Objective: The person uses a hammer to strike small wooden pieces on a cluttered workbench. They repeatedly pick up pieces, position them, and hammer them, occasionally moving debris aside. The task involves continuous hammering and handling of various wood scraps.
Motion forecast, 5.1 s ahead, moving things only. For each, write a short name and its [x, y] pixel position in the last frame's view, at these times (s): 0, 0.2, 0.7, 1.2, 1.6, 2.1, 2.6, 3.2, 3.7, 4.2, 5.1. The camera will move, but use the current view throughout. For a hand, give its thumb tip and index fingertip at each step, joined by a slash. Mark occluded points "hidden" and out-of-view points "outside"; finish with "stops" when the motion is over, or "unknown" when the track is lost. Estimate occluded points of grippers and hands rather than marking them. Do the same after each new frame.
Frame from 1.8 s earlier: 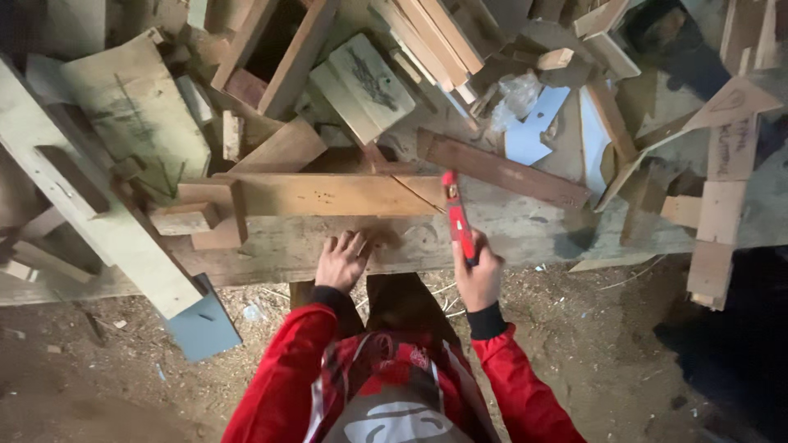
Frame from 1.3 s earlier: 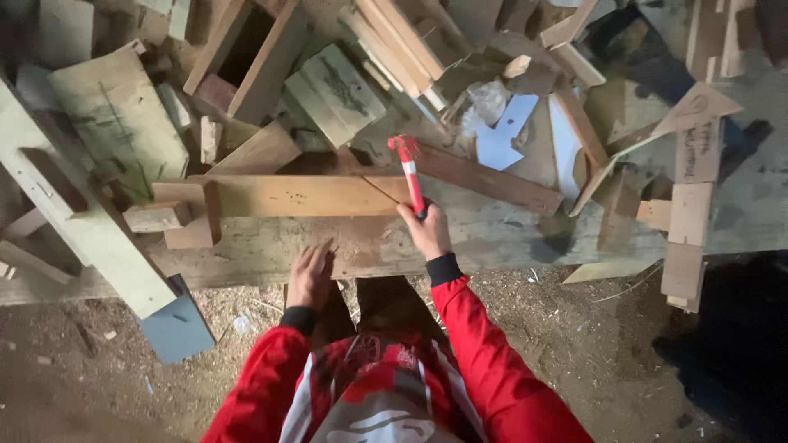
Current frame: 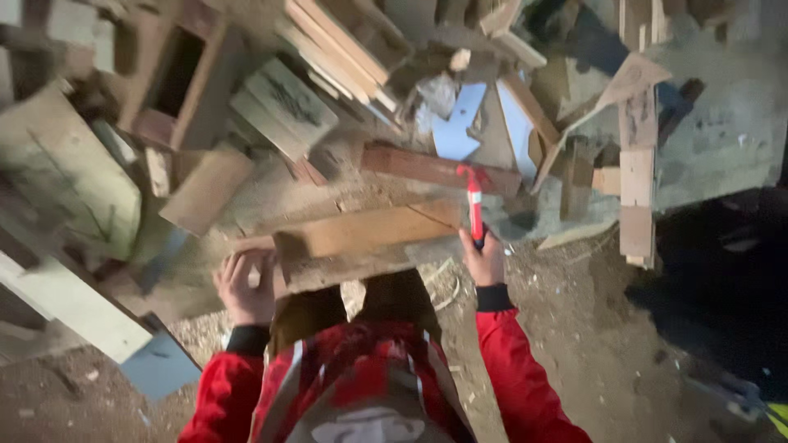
red claw hammer: [474, 204] [497, 220] [483, 233] [482, 239] [477, 245] [483, 243] [485, 237] [468, 248] [478, 237] [453, 240] [447, 254]
left hand: [268, 261]/[265, 256] [325, 261]/[322, 259] [442, 230]/[442, 223] [442, 230]/[442, 225] [445, 231]/[446, 221] [444, 232]/[445, 223] [424, 241]/[423, 236] [422, 236]/[420, 232] [424, 234]/[422, 231] [412, 239]/[409, 228] [413, 232]/[412, 224]
right hand: [462, 232]/[467, 222] [482, 238]/[484, 227] [491, 259]/[492, 257] [490, 266]/[491, 265] [490, 271]/[494, 271] [494, 269]/[493, 267] [494, 263]/[496, 264] [485, 271]/[487, 268] [488, 264]/[489, 265] [468, 276]/[470, 282] [460, 279]/[459, 285]

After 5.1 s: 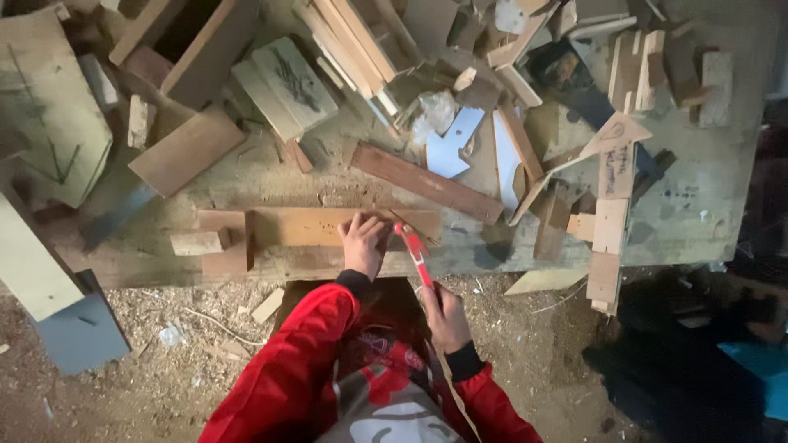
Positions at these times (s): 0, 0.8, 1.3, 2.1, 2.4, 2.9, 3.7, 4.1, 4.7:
red claw hammer: [417, 258] [412, 265] [411, 255] [407, 260] [417, 264] [437, 240] [413, 265] [415, 264] [420, 258]
left hand: [387, 233]/[387, 224] [391, 234]/[394, 223] [387, 233]/[391, 222] [374, 254]/[345, 198] [374, 253]/[352, 205] [403, 237]/[392, 221] [392, 240]/[397, 230] [393, 240]/[399, 231] [356, 246]/[331, 193]
right hand: [426, 285]/[424, 292] [428, 291]/[430, 288] [421, 286]/[421, 288] [423, 295]/[425, 295] [428, 294]/[427, 298] [436, 267]/[436, 273] [424, 301]/[427, 299] [423, 298]/[427, 298] [429, 292]/[430, 287]

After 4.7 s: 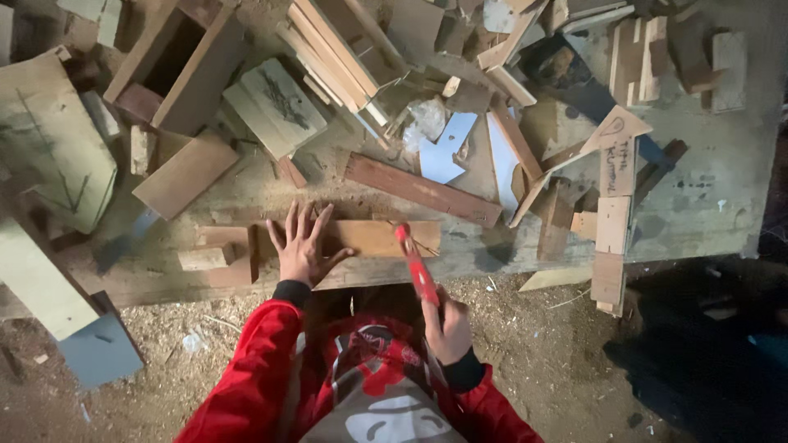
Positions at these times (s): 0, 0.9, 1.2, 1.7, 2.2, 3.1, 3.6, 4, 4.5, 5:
red claw hammer: [417, 266] [411, 265] [414, 270] [414, 268] [408, 262] [398, 271] [406, 263] [414, 261] [414, 262] [410, 281]
right hand: [427, 300]/[429, 294] [418, 291]/[420, 294] [422, 306]/[427, 296] [419, 294]/[421, 294] [417, 292]/[421, 297] [411, 302]/[417, 307] [418, 298]/[422, 301] [420, 293]/[421, 298] [421, 294]/[424, 294] [421, 304]/[424, 298]

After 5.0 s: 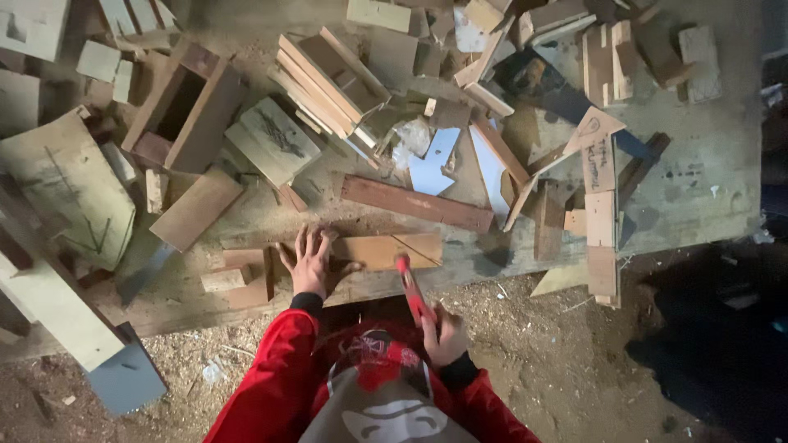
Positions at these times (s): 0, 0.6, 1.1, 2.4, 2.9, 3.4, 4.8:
red claw hammer: [414, 293] [412, 276] [413, 277] [416, 284] [418, 272] stops
right hand: [425, 315]/[429, 309] [422, 304]/[428, 306] [425, 307]/[430, 307] [428, 305]/[435, 306] [428, 298]/[433, 302] [427, 300]/[434, 305] [425, 305]/[428, 308]

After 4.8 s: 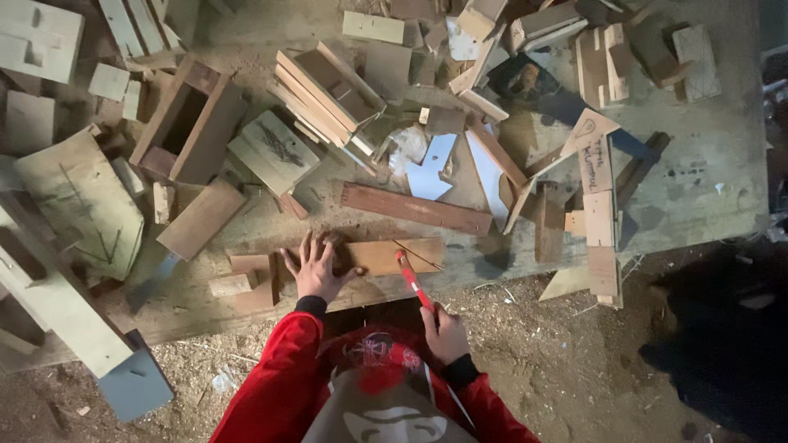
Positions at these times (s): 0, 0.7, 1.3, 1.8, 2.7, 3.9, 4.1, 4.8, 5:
red claw hammer: [414, 282] [403, 287] [432, 309] [408, 284] [416, 280] [415, 280] [416, 275] [414, 265] [419, 274]
right hand: [424, 309]/[427, 312] [419, 315]/[424, 318] [435, 309]/[436, 298] [425, 312]/[434, 311] [430, 305]/[434, 305] stops

